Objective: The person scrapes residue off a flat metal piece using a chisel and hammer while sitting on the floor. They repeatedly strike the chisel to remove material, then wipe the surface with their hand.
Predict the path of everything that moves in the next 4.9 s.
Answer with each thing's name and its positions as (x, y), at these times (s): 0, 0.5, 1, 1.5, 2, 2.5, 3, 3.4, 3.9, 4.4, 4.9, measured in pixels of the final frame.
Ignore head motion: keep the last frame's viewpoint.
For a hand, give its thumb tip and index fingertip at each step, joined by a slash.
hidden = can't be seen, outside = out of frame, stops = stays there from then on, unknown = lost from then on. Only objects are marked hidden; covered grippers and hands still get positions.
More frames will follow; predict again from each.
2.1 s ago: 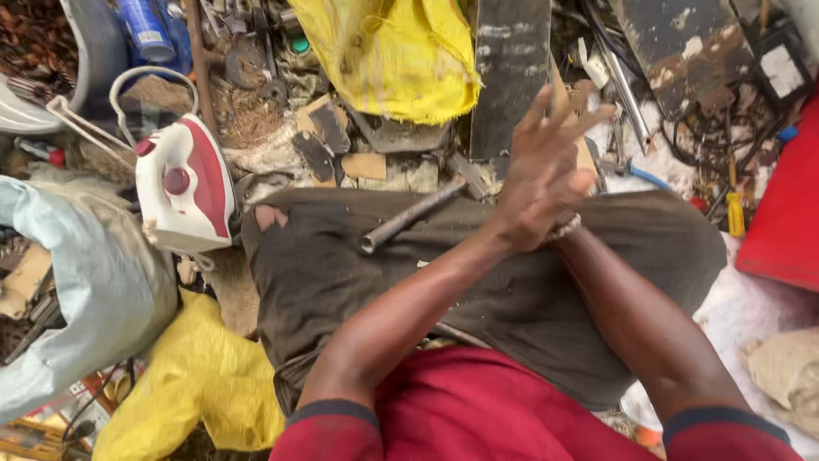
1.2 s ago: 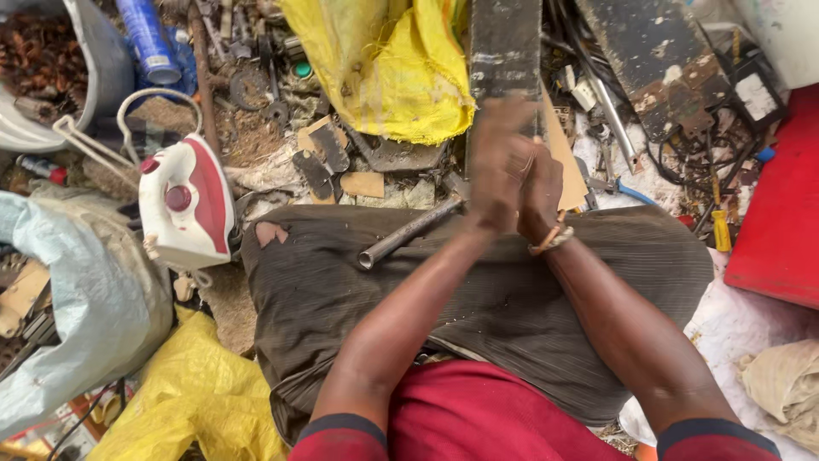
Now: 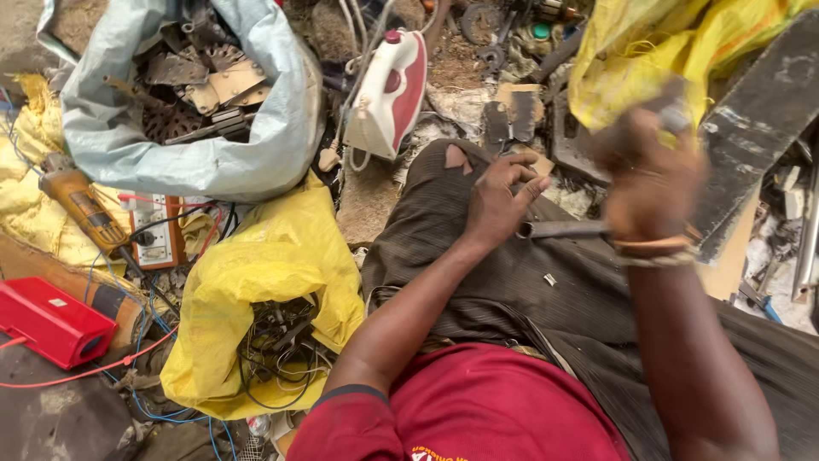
long dark metal fan blade: outside outside outside outside outside outside (750, 210) outside outside outside outside
small dark metal scrap: (646, 113) (564, 142) (501, 164) stops
left hand: (539, 180)/(528, 179) (498, 149)/(494, 160) (695, 165)/(680, 111) (717, 169)/(718, 89) (682, 210)/(677, 209) (657, 55)/(719, 36) (571, 54)/(637, 133) (696, 143)/(688, 188) (756, 252)/(674, 243) (551, 196)/(568, 148) (698, 238)/(722, 201)
right hand: (631, 123)/(636, 112) (704, 197)/(705, 199) outside outside outside (701, 262)/(736, 252) (649, 227)/(646, 210) (638, 235)/(637, 223) (665, 246)/(637, 224) (690, 229)/(706, 223) (808, 256)/(717, 202)

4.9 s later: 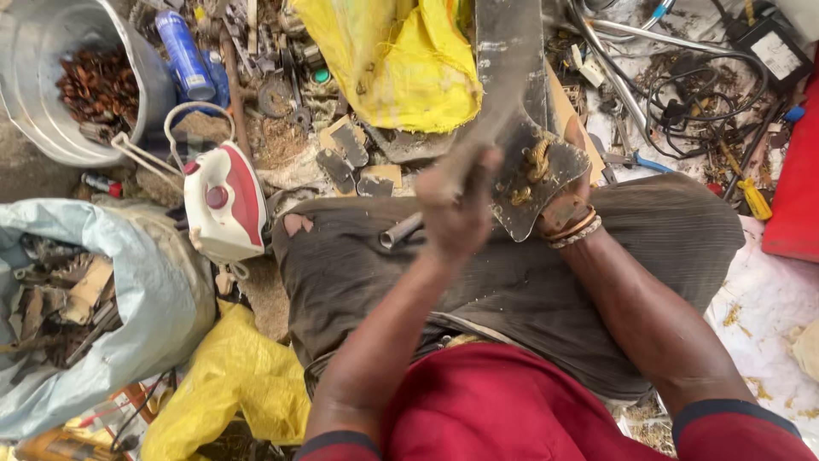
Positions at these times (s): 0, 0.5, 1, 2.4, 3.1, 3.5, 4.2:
long dark metal fan blade: (493, 115) (690, 247) (614, 178) (400, 166) (324, 106) (584, 242) (342, 141)
left hand: (489, 165)/(484, 128) (635, 264)/(664, 208) (539, 180)/(526, 136) (340, 94)/(356, 88) (311, 99)/(328, 127) (544, 216)/(553, 189) (291, 80)/(314, 67)
right hand: (585, 121)/(511, 120) (565, 142)/(514, 138) (553, 147)/(519, 143) (519, 255)/(493, 189) (495, 185)/(495, 154) (499, 182)/(503, 151) (517, 224)/(491, 176)

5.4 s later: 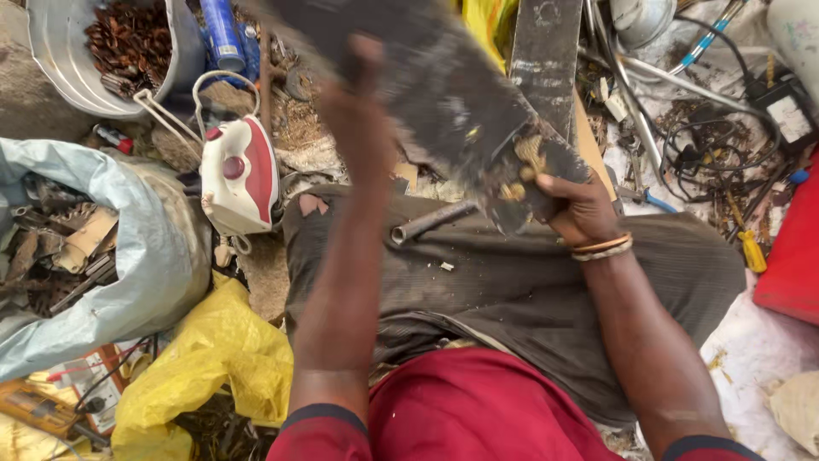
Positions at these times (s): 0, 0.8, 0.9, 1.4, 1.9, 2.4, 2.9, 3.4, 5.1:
long dark metal fan blade: (403, 77) (560, 78) stops
broken blade end with bracket: hidden (581, 143) (569, 145) (534, 145) (530, 163) (516, 179) (502, 189) (505, 197) (53, 222)
left hand: (370, 43)/(364, 51) (545, 140)/(540, 114) (536, 142)/(527, 115) (503, 163)/(507, 157) (492, 166)/(497, 174) (457, 134)/(465, 137) (463, 127)/(517, 157) (447, 136)/(483, 181) (3, 251)/outside
right hand: (547, 179)/(543, 149) (600, 147)/(616, 122) (575, 159)/(589, 129) (544, 166)/(554, 133) (538, 169)/(544, 143) (516, 174)/(545, 142) (501, 192)/(527, 157) (500, 194)/(532, 159) (71, 217)/(22, 201)

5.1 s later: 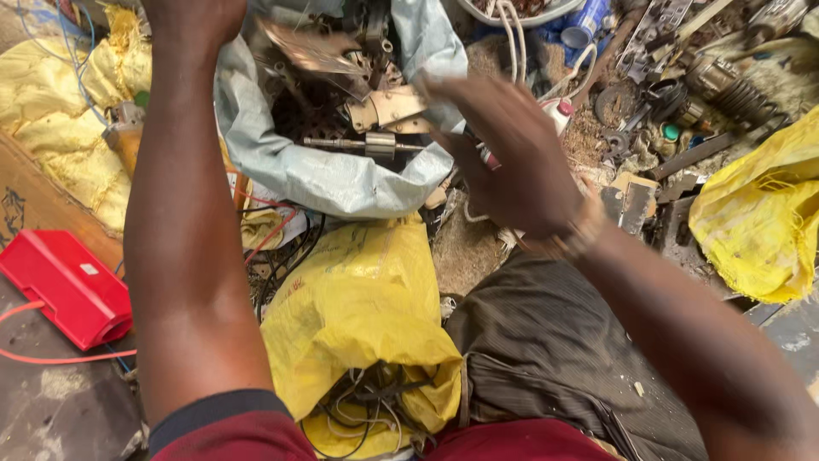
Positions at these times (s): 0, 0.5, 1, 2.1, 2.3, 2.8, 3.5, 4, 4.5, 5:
bunch of small flat black and tan scraps: (630, 202) (630, 202) (630, 202) (616, 198) (601, 156) (598, 142) (684, 191) (787, 321) (776, 289) (787, 332)
left hand: (232, 26)/(214, 4) (339, 66)/(351, 23) unknown
right hand: (453, 127)/(445, 85) (787, 359)/(785, 354) (785, 357)/(791, 361) (603, 261)/(617, 237) (599, 255)/(607, 237) (610, 194)/(612, 197) (706, 195)/(726, 181) (805, 327)/outside (798, 306)/(815, 287) (809, 339)/(817, 312)

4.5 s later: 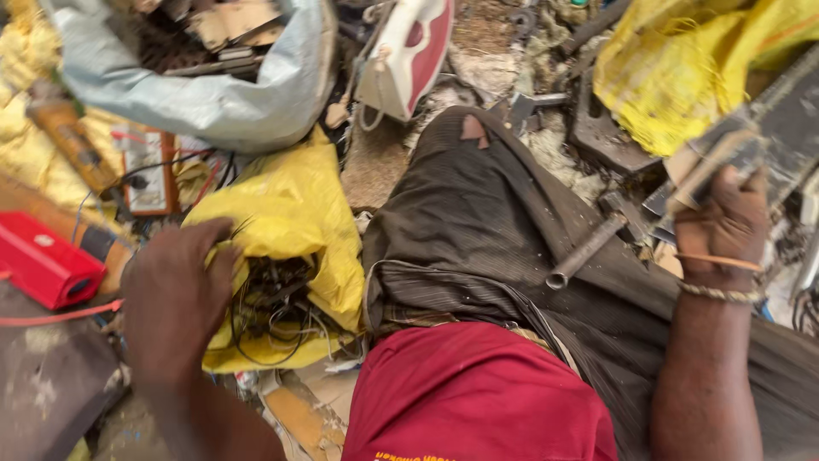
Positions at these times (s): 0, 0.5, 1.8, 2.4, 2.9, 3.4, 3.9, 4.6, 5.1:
long dark metal fan blade: (787, 115) (787, 115) (787, 115) (787, 115) (787, 115) (787, 115) outside outside outside
yellow woven sack: (685, 70) (685, 70) (685, 70) (685, 70) (685, 70) (685, 70) (738, 40) (741, 1) (711, 47)
bunch of small flat black and tan scraps: (714, 160) (728, 201) (619, 150) (520, 22) hidden hidden hidden hidden hidden
left hand: (258, 233)/(246, 210) (532, 120)/(519, 108) (472, 102)/(483, 105) (497, 199)/(494, 218) (511, 202)/(520, 204) (567, 217)/(565, 221) (656, 179)/(701, 138) outside (695, 160)/(674, 150)
right hand: (728, 171)/(749, 147) (737, 203)/(753, 175) (647, 147)/(639, 120) (550, 17)/(550, 24) (611, 102)/(597, 97) outside (709, 226)/(795, 213) outside outside

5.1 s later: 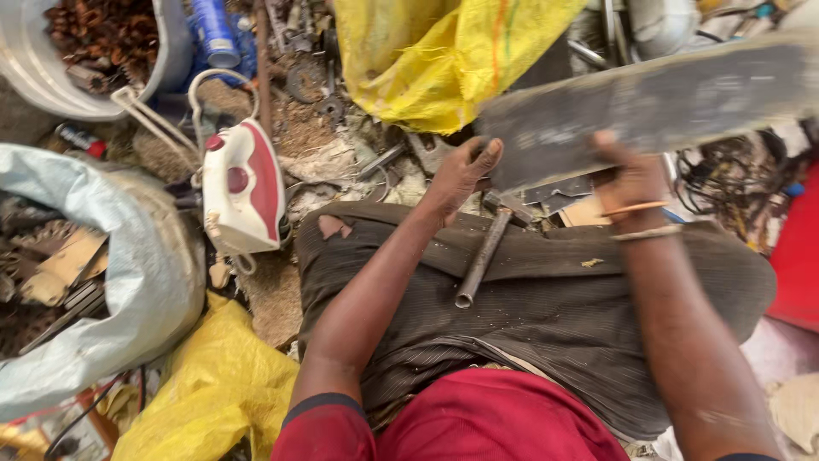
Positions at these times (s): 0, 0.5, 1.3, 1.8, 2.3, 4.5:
long dark metal fan blade: (646, 113) (524, 128) (477, 135) (470, 143) (464, 134) (676, 181)
hammer with metal pipe handle: (486, 251) (486, 251) (502, 247) (584, 139) (521, 166) (694, 165)
left hand: (494, 140)/(484, 135) (463, 147)/(450, 159) (448, 138)/(432, 152) (447, 143)/(433, 160) (433, 145)/(416, 146) (757, 324)/(752, 301)
right hand: (616, 129)/(640, 101) (586, 123)/(596, 112) (497, 238)/(500, 239) (542, 178)/(560, 163) (512, 182)/(529, 190) outside

